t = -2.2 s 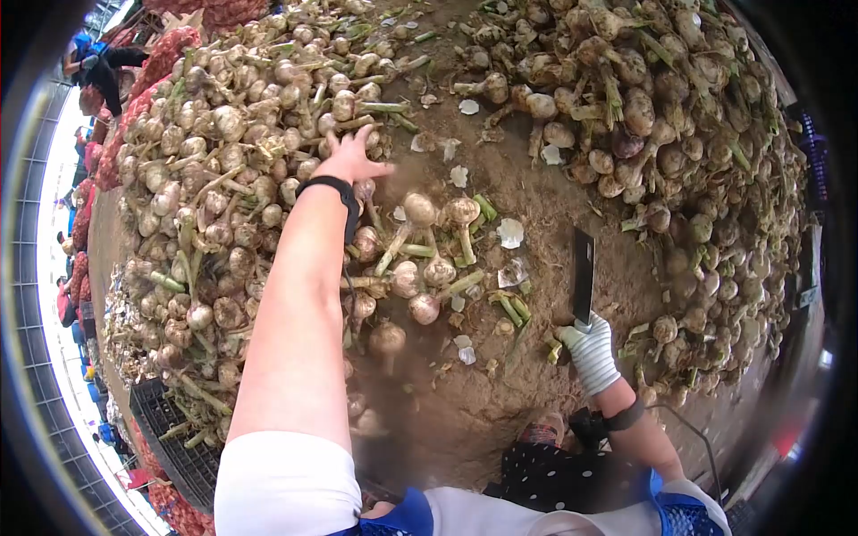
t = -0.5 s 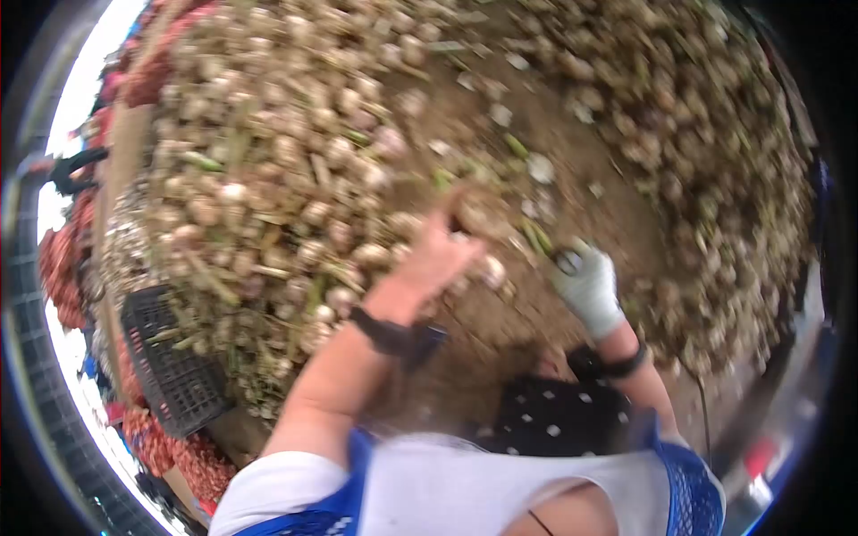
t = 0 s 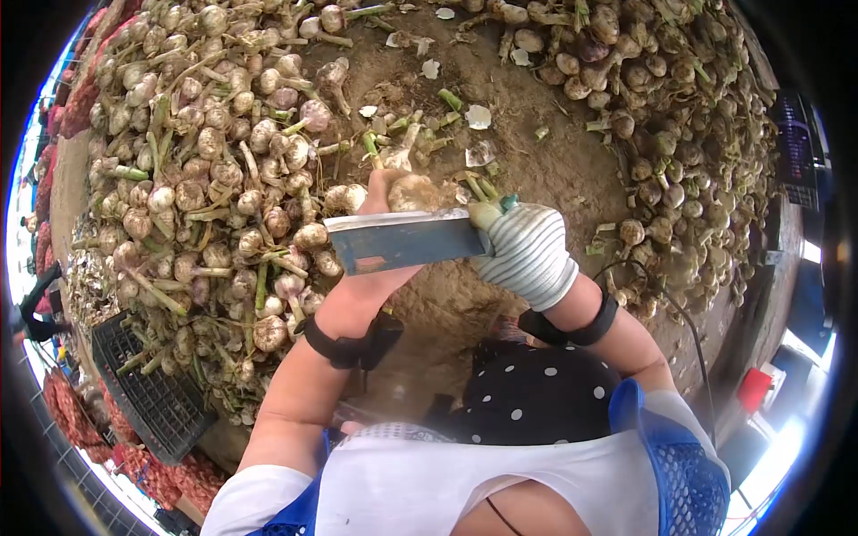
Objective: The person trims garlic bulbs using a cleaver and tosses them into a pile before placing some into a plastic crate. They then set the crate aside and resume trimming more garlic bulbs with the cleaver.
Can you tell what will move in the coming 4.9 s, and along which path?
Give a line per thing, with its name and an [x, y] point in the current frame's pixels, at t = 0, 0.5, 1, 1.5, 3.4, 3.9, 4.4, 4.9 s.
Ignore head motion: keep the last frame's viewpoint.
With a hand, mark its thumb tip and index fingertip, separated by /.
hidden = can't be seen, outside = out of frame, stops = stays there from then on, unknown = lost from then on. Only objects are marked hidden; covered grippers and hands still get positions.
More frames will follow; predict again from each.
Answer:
cleaver: [413, 240] [495, 180] [501, 159] [508, 239] [569, 190] stops
left hand: [443, 226]/[413, 172] [453, 217]/[409, 155] [437, 199]/[433, 164] [412, 200]/[403, 157] unknown
right hand: [484, 235]/[487, 226] [537, 216]/[536, 206] [504, 222]/[495, 216] [523, 280]/[526, 278] unknown

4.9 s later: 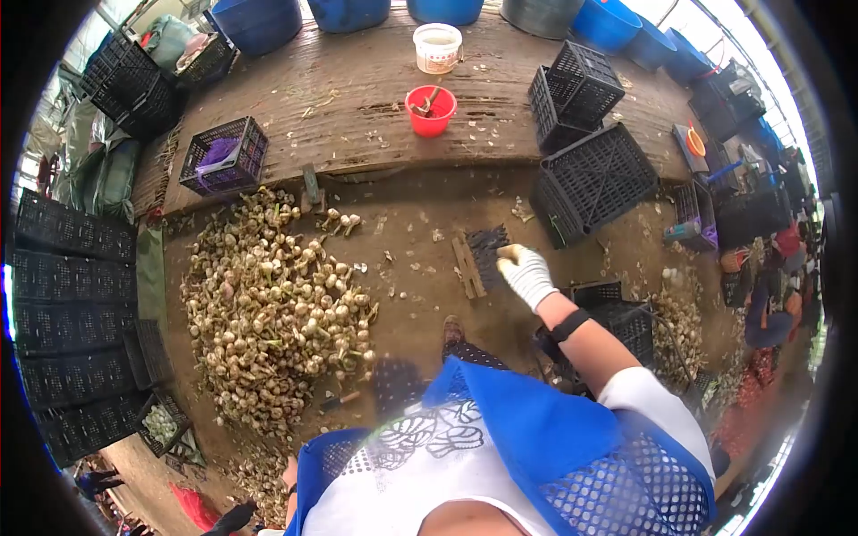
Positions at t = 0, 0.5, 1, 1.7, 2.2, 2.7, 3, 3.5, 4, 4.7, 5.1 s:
empty gray plastic crate: [555, 471] [555, 471] [555, 471] [555, 471] [555, 471] [555, 471] [555, 471] [555, 471] [555, 471] [555, 471] [567, 485]
left hand: [298, 457]/[293, 463] [247, 288]/[240, 284] [314, 169]/[309, 173] [363, 82]/[363, 88] [324, 187]/[309, 197] [366, 367]/[362, 371] [379, 439]/[369, 431] [379, 392]/[379, 398] [421, 496]/[396, 494] [535, 523]/[492, 527] [629, 443]/[609, 448]
right hand: [500, 261]/[501, 253] [460, 124]/[462, 123] [418, 100]/[422, 100] [374, 76]/[365, 67] [318, 182]/[316, 185] [362, 390]/[363, 388] [387, 409]/[386, 410] [398, 418]/[399, 419] [380, 472]/[379, 474] [446, 512]/[448, 499] [542, 458]/[535, 451]

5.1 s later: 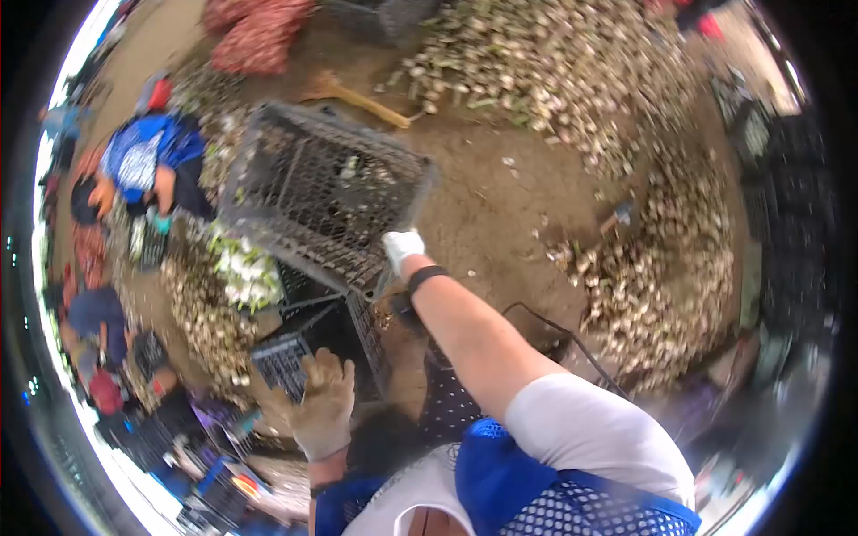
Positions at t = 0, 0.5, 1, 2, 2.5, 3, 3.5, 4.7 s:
empty gray plastic crate: [326, 194] [464, 241] [617, 382] [502, 454] stops
left hand: [284, 386]/[314, 362] [353, 315]/[393, 308] [646, 356]/[627, 367] [683, 397]/[673, 408] [663, 329]/[673, 335] [600, 281]/[578, 271] [519, 206]/[512, 196] [283, 137]/[303, 127]
right hand: [387, 232]/[398, 233] [537, 360]/[535, 348] [587, 438]/[576, 431] [605, 442]/[597, 432] [636, 371]/[618, 377] [620, 343]/[620, 332] [494, 237]/[481, 230] [345, 104]/[350, 122]

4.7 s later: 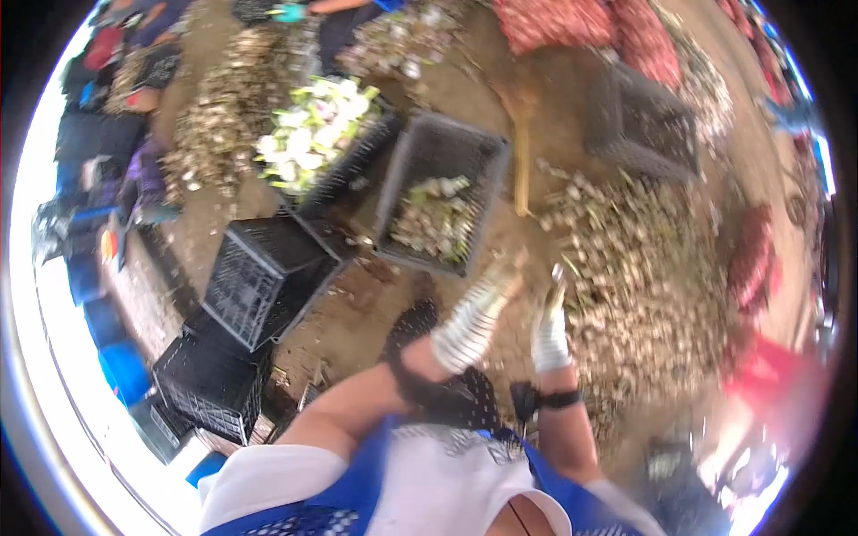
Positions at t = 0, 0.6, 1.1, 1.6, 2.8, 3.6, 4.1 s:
gray plastic crate with some garlic: [440, 194] [440, 194] [439, 194] [452, 184] [612, 165] hidden hidden
left hand: [507, 270]/[516, 255] [445, 239]/[468, 249] [421, 255]/[405, 273] [435, 249]/[435, 249] [576, 337]/[574, 340] [560, 318]/[564, 322] [570, 374]/[577, 387]
right hand: [551, 284]/[530, 268] [451, 356]/[454, 352] [531, 340]/[527, 342] [543, 369]/[538, 371] [626, 345]/[614, 333] [521, 364]/[516, 363] [534, 406]/[530, 412]

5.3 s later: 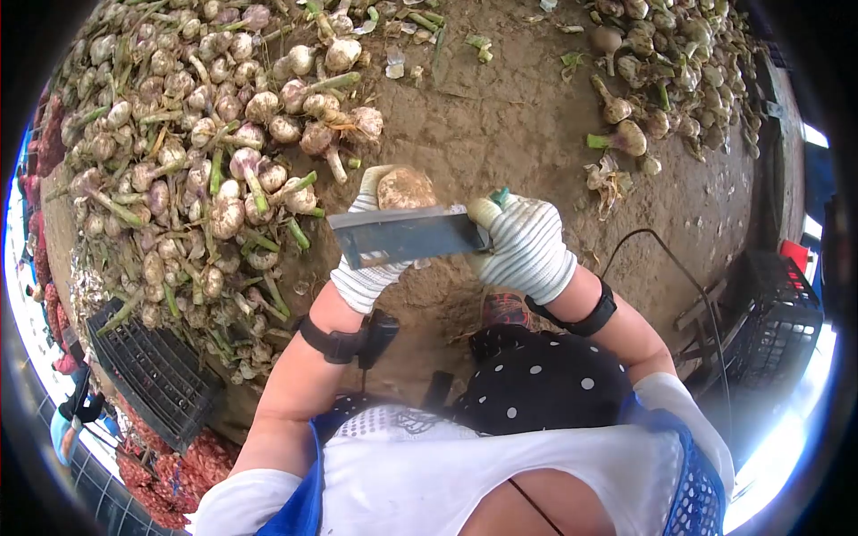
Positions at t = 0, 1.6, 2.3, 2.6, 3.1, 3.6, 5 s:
cleaver: [409, 236] [519, 171] [421, 222] [432, 225] [491, 138] [506, 179] [415, 213]
garlic bulb: [405, 192] [745, 149] hidden hidden hidden hidden hidden
garlic bulb: [363, 125] [363, 125] [424, 186] [428, 206] [384, 191] [736, 133] hidden
garlic bulb: [318, 138] [318, 138] [318, 138] [318, 138] [318, 138] [318, 138] [387, 169]
left hand: [426, 217]/[410, 171] [510, 136]/[494, 47] [416, 192]/[424, 158] [455, 236]/[446, 188] [373, 182]/[383, 162] [547, 76]/outside [398, 193]/[390, 141]
right hand: [480, 243]/[482, 224] [505, 208]/[503, 200] [499, 224]/[499, 212] [501, 215]/[502, 204] [483, 204]/[481, 199] [497, 217]/[496, 215] [489, 214]/[493, 199]

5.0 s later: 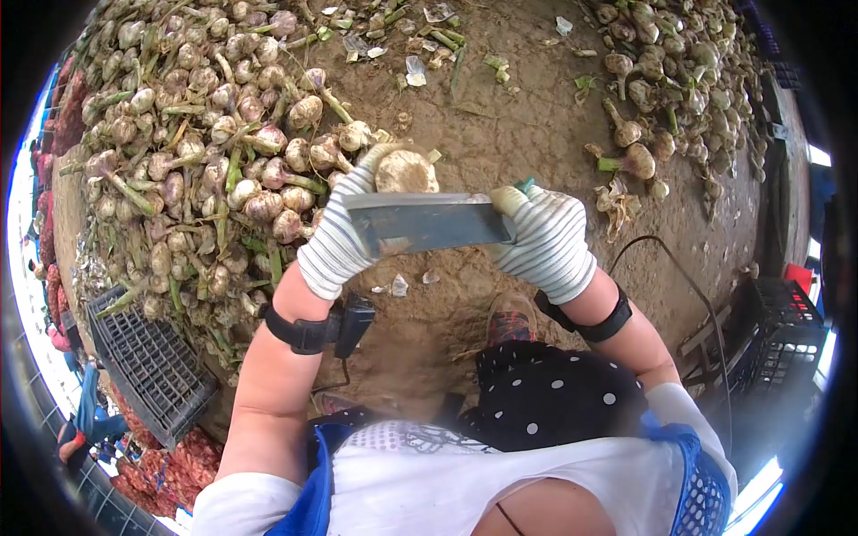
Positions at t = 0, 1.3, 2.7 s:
cleaver: [429, 222] [477, 180] [517, 165]
garlic bulb: [405, 177] [388, 185] hidden
left hand: [416, 198]/[410, 149] [393, 164]/[396, 158] [401, 196]/[395, 138]
right hand: [502, 226]/[506, 211] [488, 221]/[489, 215] [528, 212]/[525, 206]

